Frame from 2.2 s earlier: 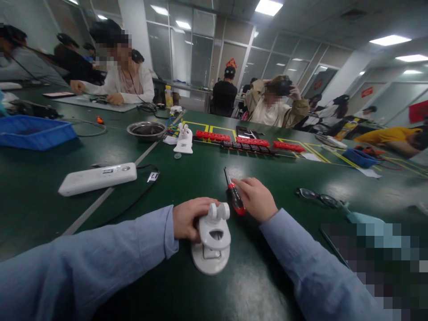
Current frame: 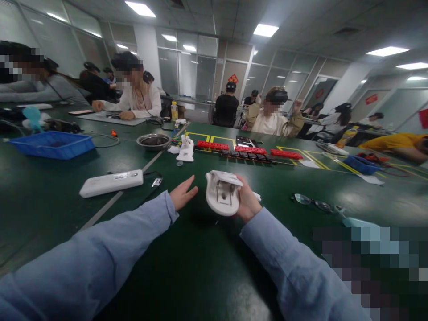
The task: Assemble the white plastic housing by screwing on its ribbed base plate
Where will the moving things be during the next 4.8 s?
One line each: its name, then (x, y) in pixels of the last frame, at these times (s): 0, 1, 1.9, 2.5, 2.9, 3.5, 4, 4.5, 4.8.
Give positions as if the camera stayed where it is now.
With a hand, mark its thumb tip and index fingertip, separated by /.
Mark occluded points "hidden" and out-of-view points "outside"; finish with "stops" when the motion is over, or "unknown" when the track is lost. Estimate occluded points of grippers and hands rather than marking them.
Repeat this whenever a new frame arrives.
white plastic clamp housing with ribbed base: (223, 193) (217, 178) (209, 210) (203, 233) (204, 235) (203, 238) (202, 239) (200, 244) (200, 244)
small white forked hinge bracket: (257, 196) (257, 196) (257, 196) (244, 194) (219, 190) (207, 209) (205, 209) (206, 217) (207, 213)
round metal washer: hidden hidden (170, 196) hidden hidden hidden hidden (162, 190) (183, 217)
left hand: (200, 192)/(197, 178) (208, 196)/(214, 190) (181, 182)/(184, 188) (187, 217)/(200, 198) (192, 233)/(203, 205) (193, 229)/(200, 208) (194, 230)/(196, 216) (156, 164)/(189, 175) (176, 168)/(222, 185)
right hand: (232, 175)/(219, 175) (226, 165)/(224, 161) unknown

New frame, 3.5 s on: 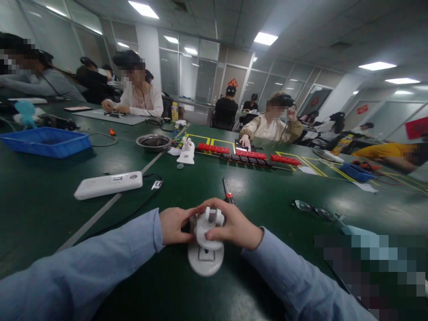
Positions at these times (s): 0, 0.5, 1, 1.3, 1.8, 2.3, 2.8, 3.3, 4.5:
white plastic clamp housing with ribbed base: (206, 245) (206, 247) (210, 255) (210, 255) (209, 248) (211, 230) (213, 210) (215, 213) (215, 240)
small white forked hinge bracket: (214, 217) (212, 216) (215, 226) (212, 220) (210, 215) (210, 199) (211, 183) (215, 184) hidden
round metal washer: hidden hidden (166, 195) (194, 227) (249, 192) (226, 193) (213, 201) hidden hidden
left hand: (196, 235)/(202, 213) (196, 236)/(198, 221) (161, 168)/(194, 179) (187, 173)/(231, 192) (200, 238)/(203, 214) unknown
right hand: (206, 224)/(200, 209) (209, 188)/(204, 219) (221, 191)/(209, 200) (201, 231)/(199, 221) (250, 199)/(252, 197) (228, 196)/(227, 200) (219, 206)/(220, 206) (222, 208)/(222, 200) (229, 201)/(229, 194)

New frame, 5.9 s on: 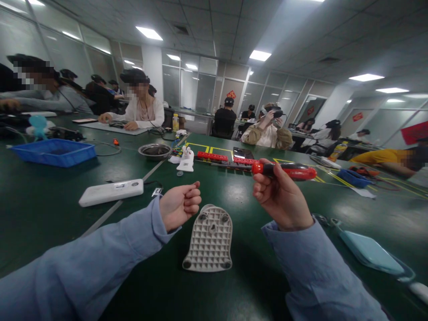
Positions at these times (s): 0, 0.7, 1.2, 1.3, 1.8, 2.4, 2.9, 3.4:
red and black screwdriver: (278, 169) (296, 172) (343, 194) (344, 194) (332, 193) (320, 186) (344, 185) (371, 202)
small dark screw: hidden (211, 183) (218, 197) (218, 197) (215, 197) (211, 195) (217, 191) (221, 209)
left hand: (196, 187)/(200, 184) (205, 186)/(207, 187) (211, 200)/(212, 193) (211, 201)/(213, 193) (211, 196)/(212, 191) (202, 185)/(213, 187) (200, 206)/(194, 225) unknown
right hand: (273, 165)/(259, 160) (314, 158)/(282, 165) (346, 183)/(325, 188) (345, 184)/(323, 190) (321, 184)/(307, 182) (301, 174)/(299, 183) (325, 169)/(320, 178) (356, 188)/(338, 194)

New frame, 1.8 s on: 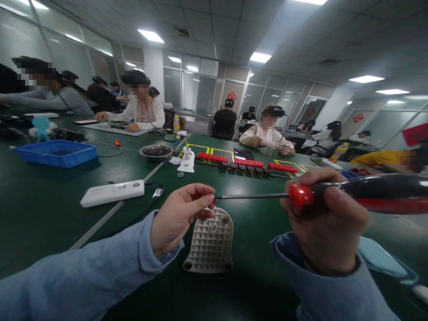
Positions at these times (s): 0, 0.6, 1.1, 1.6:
red and black screwdriver: (334, 194) (322, 188) (348, 187) (379, 206)
small dark screw: (217, 198) (213, 196) (220, 192) (224, 211)
left hand: (213, 198)/(214, 192) (203, 187)/(215, 188) (201, 207)/(195, 226) unknown
right hand: (324, 186)/(310, 183) (303, 176)/(301, 185) (328, 171)/(322, 180) (358, 190)/(340, 196)

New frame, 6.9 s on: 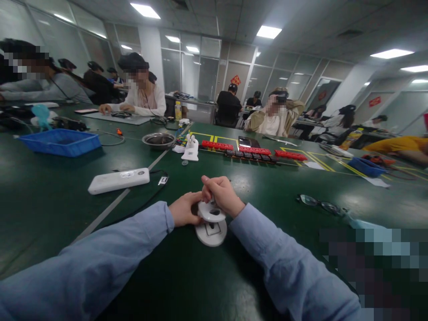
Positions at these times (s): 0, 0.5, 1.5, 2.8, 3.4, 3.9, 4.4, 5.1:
white plastic clamp housing with ribbed base: (211, 224) (211, 226) (212, 222) (232, 191) (236, 194) (238, 189) (222, 225) (204, 248)
small white forked hinge bracket: (211, 198) (211, 198) (243, 194) (252, 204) stops
round metal washer: hidden hidden hidden hidden hidden (219, 214) (206, 205) (184, 190)
left hand: (205, 220)/(210, 206) (206, 221)/(211, 205) (206, 218)/(210, 193) (220, 184)/(229, 180) (217, 193)/(222, 191) (215, 200)/(224, 197) (190, 188)/(188, 180) (188, 178)/(198, 175)
right hand: (203, 176)/(209, 200) (202, 178)/(208, 201) (238, 177)/(238, 184) (231, 177)/(243, 168) (228, 183)/(247, 163) (235, 177)/(250, 166) (223, 196)/(223, 190) (204, 199)/(201, 197)

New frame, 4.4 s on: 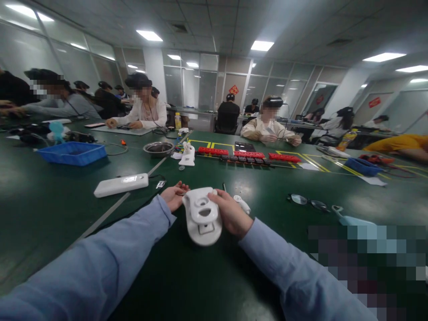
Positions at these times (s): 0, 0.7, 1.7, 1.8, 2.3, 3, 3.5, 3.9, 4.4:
white plastic clamp housing with ribbed base: (203, 215) (184, 230) stops
round metal washer: (196, 203) (176, 190) (186, 204) (185, 204) (188, 200) (188, 195) (179, 204) (179, 208) hidden
left hand: (184, 190)/(182, 182) (180, 179)/(188, 176) (187, 187)/(198, 184) (187, 187)/(199, 185) (189, 191)/(195, 194) (188, 190)/(194, 191) (184, 196)/(188, 191) (188, 195)/(191, 193) (174, 186)/(175, 193)
right hand: (209, 193)/(211, 189) (192, 195)/(190, 194) (190, 205)/(190, 206) (189, 206)/(190, 207) (192, 201)/(193, 202) (194, 195)/(197, 197) (187, 194)/(187, 195) (188, 193)/(190, 189) (236, 206)/(240, 201)

